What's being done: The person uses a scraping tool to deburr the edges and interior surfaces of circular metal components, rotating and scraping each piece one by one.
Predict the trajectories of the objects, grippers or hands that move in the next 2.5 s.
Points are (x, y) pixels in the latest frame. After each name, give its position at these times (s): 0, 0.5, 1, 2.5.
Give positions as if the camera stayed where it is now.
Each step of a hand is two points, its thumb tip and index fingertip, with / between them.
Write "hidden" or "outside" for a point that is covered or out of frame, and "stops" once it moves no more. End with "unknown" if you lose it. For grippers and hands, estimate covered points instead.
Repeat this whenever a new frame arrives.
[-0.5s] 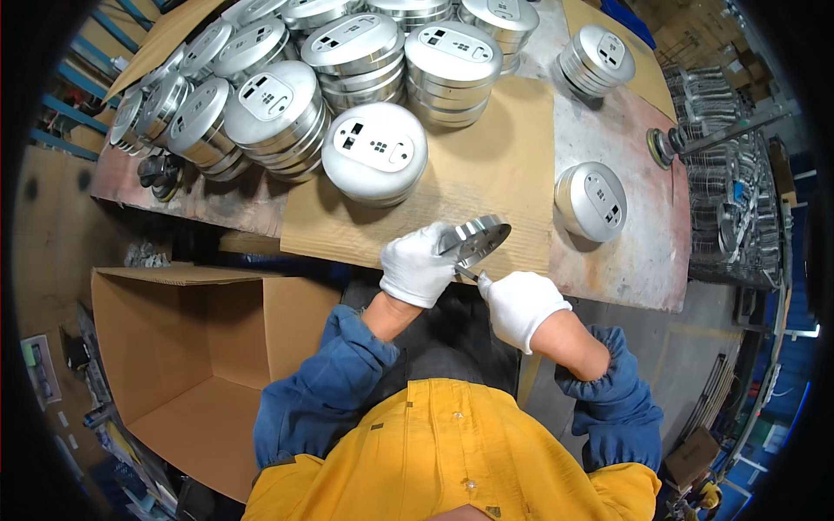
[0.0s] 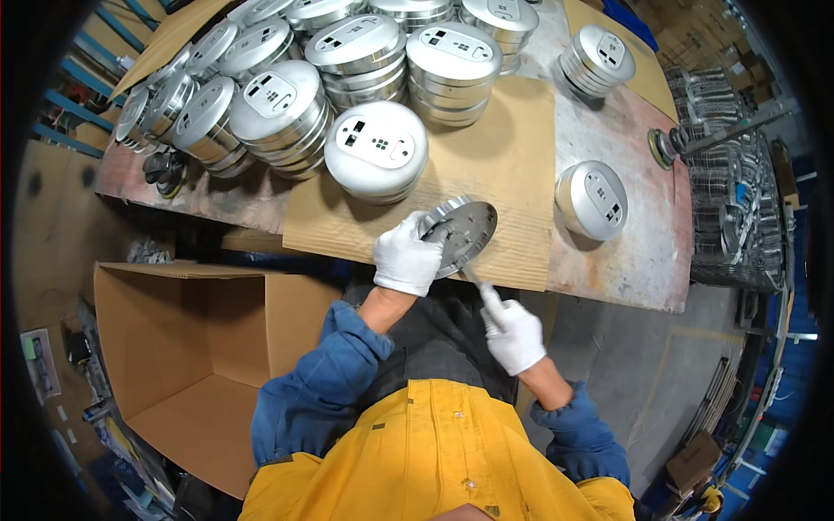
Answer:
left hand: (442, 229)/(428, 219) (450, 239)/(443, 229) (448, 240)/(441, 229) (460, 236)/(445, 228)
right hand: (487, 313)/(485, 283) (500, 311)/(490, 288) (494, 309)/(484, 284) (504, 305)/(503, 284)

